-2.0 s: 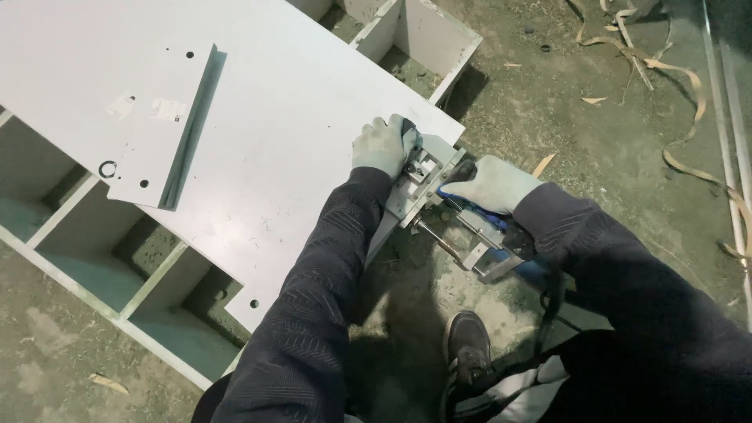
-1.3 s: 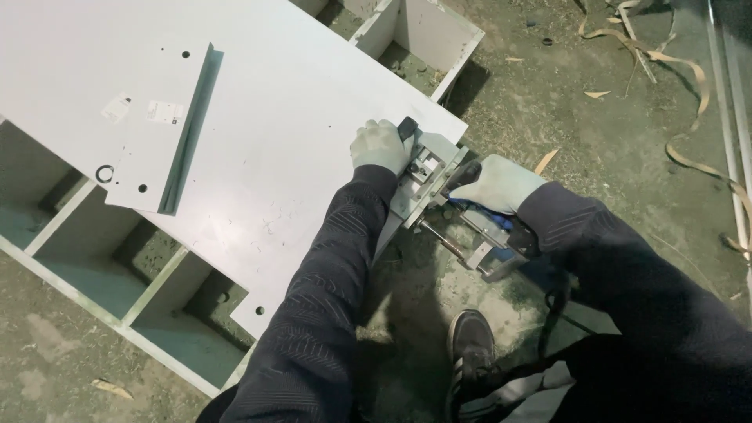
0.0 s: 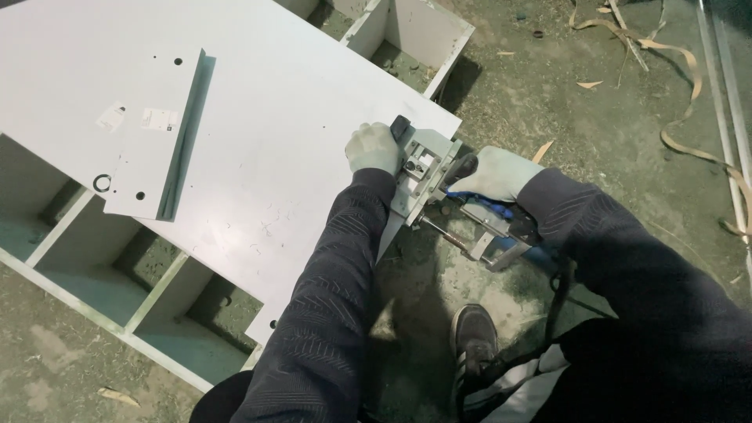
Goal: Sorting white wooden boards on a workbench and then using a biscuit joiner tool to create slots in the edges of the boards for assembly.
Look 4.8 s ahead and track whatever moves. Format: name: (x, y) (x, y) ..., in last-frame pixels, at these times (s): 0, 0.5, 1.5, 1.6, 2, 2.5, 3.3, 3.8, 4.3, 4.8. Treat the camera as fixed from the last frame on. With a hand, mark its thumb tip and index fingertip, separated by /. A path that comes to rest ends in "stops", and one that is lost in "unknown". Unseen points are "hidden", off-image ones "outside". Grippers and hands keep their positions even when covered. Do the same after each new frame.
biscuit joiner power tool: (462, 208) (462, 207) (463, 207) (464, 209) (462, 205) (470, 213) (534, 197) (536, 212) (543, 193) (471, 243)
narrow white board with holes: (337, 247) (337, 247) (337, 247) (337, 247) (337, 247) (337, 247) (359, 244) (363, 242) (402, 150) (399, 142)
left hand: (382, 137)/(382, 143) (384, 139)/(382, 142) (397, 146)/(381, 140) (397, 146)/(381, 140) (395, 144)/(380, 141) (413, 193)/(368, 137) (414, 232)/(420, 181) (333, 346)/(333, 285) (392, 234)/(381, 183) (320, 196)/(326, 188)
right hand: (450, 194)/(475, 191) (446, 194)/(473, 190) (448, 191)/(475, 187) (449, 192)/(474, 188) (447, 193)/(472, 187) (451, 192)/(478, 180) (527, 169)/(537, 177) (534, 184)/(546, 196) (543, 166)/(554, 177) (452, 232)/(473, 218)

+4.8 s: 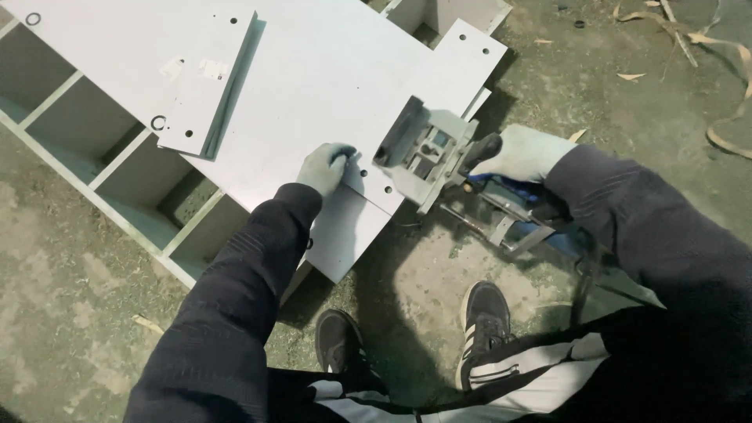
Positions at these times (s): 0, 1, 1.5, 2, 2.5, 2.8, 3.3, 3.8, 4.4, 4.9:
biscuit joiner power tool: (484, 195) (446, 227) (435, 235) (444, 227) (436, 236) (435, 235) (441, 230) (443, 228) (453, 226) (459, 223)
left hand: (346, 156)/(352, 150) (395, 150)/(367, 156) (391, 150)/(362, 152) (398, 146)/(368, 148) (388, 159)/(365, 152) (388, 156)/(366, 153) (389, 157)/(369, 152) (389, 158)/(368, 154) (390, 156)/(367, 154) (396, 154)/(372, 145)
right hand: (465, 180)/(488, 174) (427, 208)/(451, 212) (418, 221)/(442, 223) (420, 217)/(447, 218) (419, 221)/(441, 227) (420, 220)/(443, 232) (419, 220)/(443, 224) (418, 214)/(446, 216) (426, 211)/(452, 213) (435, 209)/(457, 209)

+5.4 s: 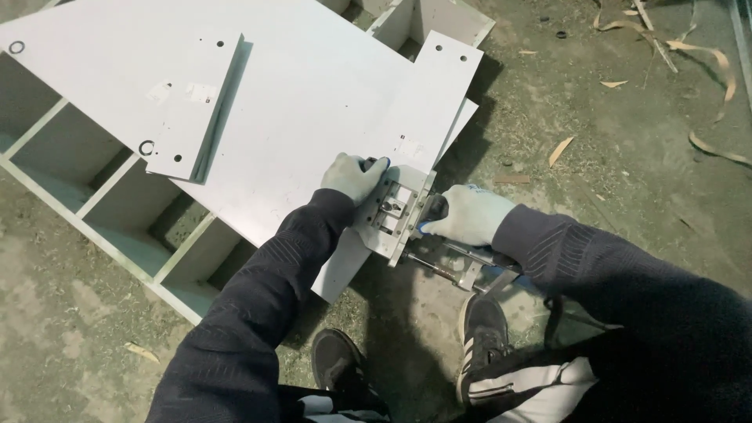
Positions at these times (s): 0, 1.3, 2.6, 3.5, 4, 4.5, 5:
biscuit joiner power tool: (447, 241) (448, 227) (503, 270) (561, 188) (583, 170) (576, 192) (597, 179)
left hand: (396, 161)/(371, 172) (383, 173)/(361, 177) (363, 162)/(351, 159) (434, 188)/(384, 145) (427, 208)/(394, 153) (425, 217)/(400, 156) (429, 215)/(400, 154)
right hand: (426, 233)/(445, 233) (424, 230)/(449, 232) (445, 233)/(465, 232) (533, 157)/(545, 177) (546, 154)/(563, 169) (561, 184)/(566, 173) (499, 138)/(530, 107)

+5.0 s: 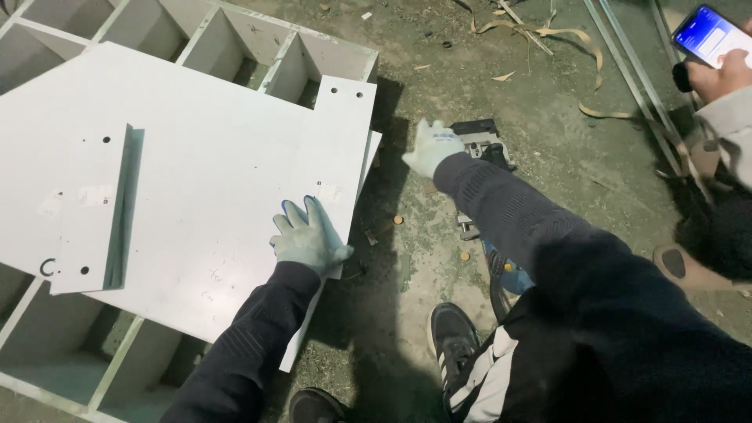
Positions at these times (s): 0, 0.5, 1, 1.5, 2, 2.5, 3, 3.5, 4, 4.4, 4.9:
narrow white board with holes: (333, 175) (332, 169) (328, 167) (327, 169) (326, 167) (327, 168) (326, 169) (344, 147) (382, 129) (424, 152) (433, 116)
left hand: (352, 252)/(309, 201) (344, 261)/(301, 207) (338, 262)/(299, 204) (336, 258)/(295, 201) (336, 262)/(295, 204) (341, 262)/(294, 209) (338, 262)/(294, 206) (375, 232)/(320, 197) (372, 216)/(330, 187) (315, 224)/(278, 197) (320, 225)/(284, 195)
right hand: (403, 158)/(423, 121) (326, 175)/(345, 156) (331, 178)/(345, 159) (337, 185)/(345, 164) (337, 187)/(344, 162) (336, 189)/(342, 165) (330, 183)/(339, 160) (330, 140)/(353, 132) (377, 124)/(387, 124) (414, 149)/(432, 148) (425, 123)/(437, 121)

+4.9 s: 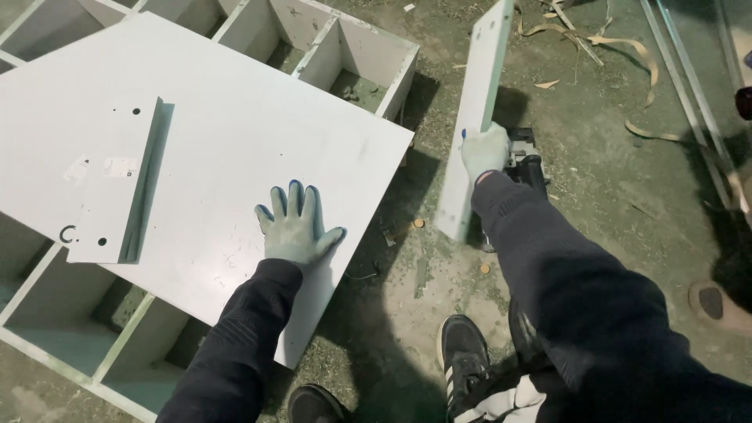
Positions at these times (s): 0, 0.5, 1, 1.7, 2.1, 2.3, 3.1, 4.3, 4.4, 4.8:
narrow white board with holes: (474, 123) (433, 69) (244, 94) (231, 92) (246, 65) (335, 52) (372, 173) (347, 171) (345, 170) (343, 167)
narrow white board with holes: (115, 177) (115, 177) (115, 177) (115, 177) (115, 177) (115, 177) (123, 179) (121, 184) (121, 185) (122, 213)
left hand: (346, 226)/(312, 190) (335, 180)/(313, 161) (217, 130)/(280, 96) (174, 116)/(222, 94) (126, 66)/(172, 64) (135, 156)/(48, 155) (149, 235)/(102, 268) unknown
right hand: (464, 130)/(477, 129) (426, 58)/(432, 47) (317, 133)/(292, 91) (321, 138)/(283, 90) (322, 123)/(294, 66) (347, 87)/(346, 52) (371, 153)/(370, 141) (352, 196)/(375, 146) (350, 217)/(377, 154) (356, 231)/(369, 156)

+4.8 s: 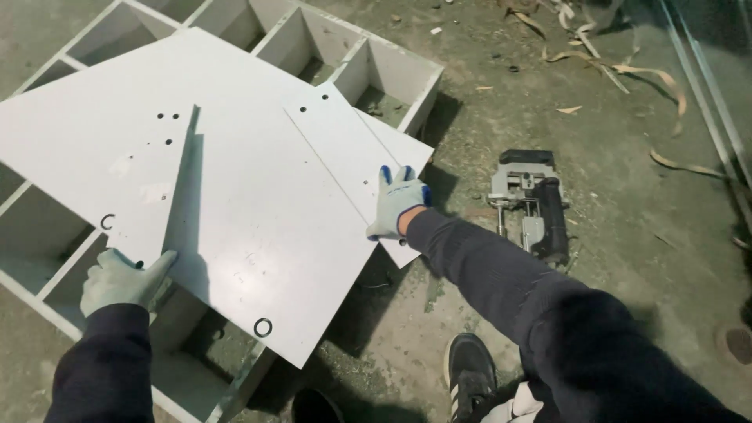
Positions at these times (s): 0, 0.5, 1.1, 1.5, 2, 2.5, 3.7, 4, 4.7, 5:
biscuit joiner power tool: (530, 219) (530, 219) (530, 219) (530, 219) (534, 222) (525, 230) (432, 238) (436, 235) (426, 231) (424, 227)
narrow white board with holes: (358, 174) (312, 122) (240, 91) stops
narrow white board with holes: (153, 200) (216, 229) (342, 253) (373, 199) (331, 192) (361, 218) stops
left hand: (172, 253)/(109, 261) (226, 298)/(164, 278) (308, 319)/(273, 276) (336, 262)/(293, 233) (324, 257)/(276, 242) (348, 283)/(305, 243) (367, 266)/(338, 218) stops
right hand: (366, 235)/(383, 164) (325, 173)/(334, 130) (536, 189)/(556, 166) (533, 224)/(552, 217) (527, 184)/(532, 202) (524, 211)/(529, 223) (450, 198)/(457, 202) (450, 187)/(462, 189) (435, 188)/(453, 193) (434, 189)/(453, 190)

